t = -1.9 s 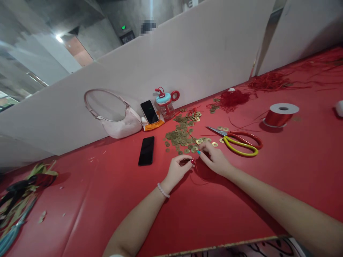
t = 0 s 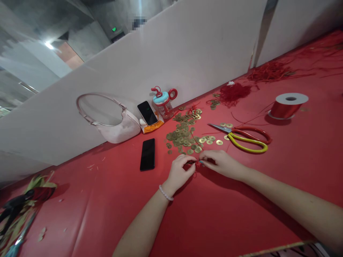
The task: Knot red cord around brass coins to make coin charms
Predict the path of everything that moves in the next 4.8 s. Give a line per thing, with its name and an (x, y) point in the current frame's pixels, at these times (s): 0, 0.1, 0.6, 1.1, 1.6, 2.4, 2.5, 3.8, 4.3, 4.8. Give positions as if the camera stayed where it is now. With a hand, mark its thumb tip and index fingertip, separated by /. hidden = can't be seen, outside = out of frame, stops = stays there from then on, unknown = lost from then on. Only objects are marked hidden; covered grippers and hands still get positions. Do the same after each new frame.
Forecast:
brass coin charm with red cord: (196, 163) (196, 163) (196, 163) (195, 162) (197, 164) (192, 158) (189, 156) (192, 158) (194, 161) (201, 167)
left hand: (194, 164)/(198, 162) (194, 164)/(198, 162) (193, 164)/(199, 161) (192, 164)/(198, 162) (196, 166)/(201, 165) (189, 159)/(192, 156) (187, 158)/(189, 155) (189, 159)/(193, 156) (193, 161)/(196, 159) (199, 168)/(205, 167)
right hand: (203, 161)/(201, 164) (203, 161)/(201, 164) (202, 162)/(201, 165) (203, 161)/(198, 163) (203, 159)/(199, 161) (206, 158)/(195, 146) (218, 146)/(213, 142) (201, 166)/(209, 174) (201, 163)/(192, 160) (214, 140)/(215, 140)

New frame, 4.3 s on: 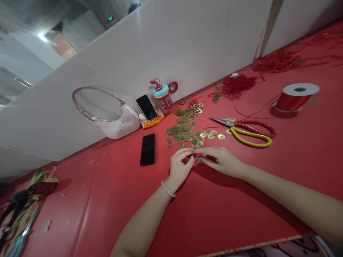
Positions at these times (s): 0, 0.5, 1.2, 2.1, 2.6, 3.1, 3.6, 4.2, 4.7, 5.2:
brass coin charm with red cord: (195, 156) (202, 162) (204, 166) (196, 154) (195, 155) (194, 154) (193, 154) (196, 156) (199, 158) (200, 158)
left hand: (193, 156)/(197, 154) (200, 162)/(206, 162) (204, 167)/(208, 167) (196, 155)/(198, 154) (195, 154)/(197, 153) (194, 154)/(196, 153) (193, 153)/(195, 152) (196, 156)/(199, 155) (200, 158)/(202, 158) (201, 160)/(202, 159)
right hand: (202, 158)/(193, 155) (216, 134)/(217, 134) (207, 140)/(207, 142) (208, 158)/(200, 158) (212, 160)/(197, 156) (215, 162)/(195, 156) (218, 167)/(194, 155) (210, 159)/(195, 153) (203, 157)/(201, 157) (203, 155)/(203, 158)

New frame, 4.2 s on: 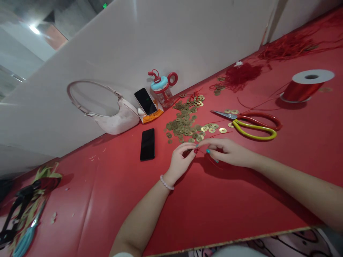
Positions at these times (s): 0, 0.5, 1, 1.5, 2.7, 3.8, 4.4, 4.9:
brass coin charm with red cord: (196, 150) (199, 152) (200, 153) (203, 156) (190, 147) (199, 153) (200, 152) (203, 160)
left hand: (196, 150)/(199, 149) (200, 152)/(202, 152) (201, 154)/(203, 153) (205, 159)/(208, 160) (189, 149)/(192, 147) (198, 154)/(202, 152) (197, 154)/(202, 152) (203, 163)/(207, 163)
right hand: (210, 153)/(196, 148) (203, 151)/(201, 152) (204, 150)/(204, 152) (207, 146)/(204, 150) (210, 150)/(205, 154) (207, 150)/(203, 154) stops

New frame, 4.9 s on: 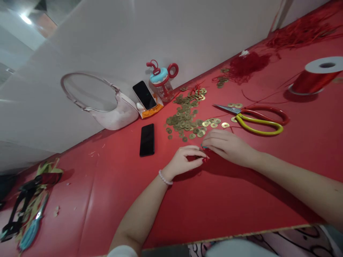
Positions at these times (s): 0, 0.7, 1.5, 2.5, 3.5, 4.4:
brass coin charm with red cord: (204, 156) (188, 139) (186, 139) (197, 145) (205, 152) (200, 148)
left hand: (204, 159)/(208, 160) (187, 139)/(189, 136) (185, 139)/(187, 135) (195, 145)/(200, 143) (202, 154)/(208, 153) (201, 149)/(204, 148)
right hand: (207, 145)/(203, 148) (204, 160)/(188, 148) (218, 133)/(222, 136) (202, 147)/(201, 150) (228, 115)/(228, 115) (207, 140)/(200, 136)

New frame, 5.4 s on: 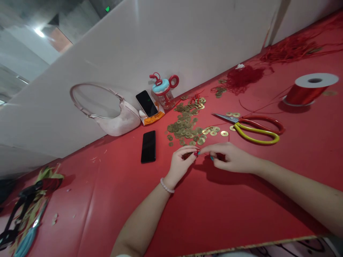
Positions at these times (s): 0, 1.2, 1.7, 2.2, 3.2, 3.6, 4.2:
brass coin charm with red cord: (197, 153) (200, 154) (200, 155) (206, 162) (198, 156) stops
left hand: (197, 153)/(200, 152) (201, 156)/(203, 155) (201, 156)/(203, 155) (206, 163)/(210, 163) (198, 158)/(200, 157) stops
right hand: (216, 159)/(199, 157) (205, 154)/(202, 155) (206, 152)/(204, 155) (206, 150)/(206, 154) (207, 158)/(206, 161) (210, 156)/(207, 159) (208, 152)/(200, 156)

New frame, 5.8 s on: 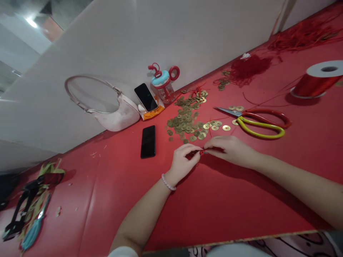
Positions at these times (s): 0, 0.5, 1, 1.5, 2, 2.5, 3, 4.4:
brass coin charm with red cord: (202, 151) (208, 162) (195, 145) (192, 144) (191, 144) (197, 148) (201, 151) (194, 145)
left hand: (199, 153)/(204, 151) (207, 162)/(211, 163) (195, 146)/(198, 145) (191, 145)/(193, 142) (191, 144)/(193, 142) (196, 148)/(200, 147) (199, 151)/(204, 151) (194, 145)/(196, 144)
right hand: (207, 149)/(204, 152) (210, 144)/(208, 146) (206, 152)/(203, 157) (229, 118)/(224, 123) (203, 161)/(216, 167) (202, 154)/(207, 160) (204, 151)/(203, 153) (208, 149)/(202, 145)

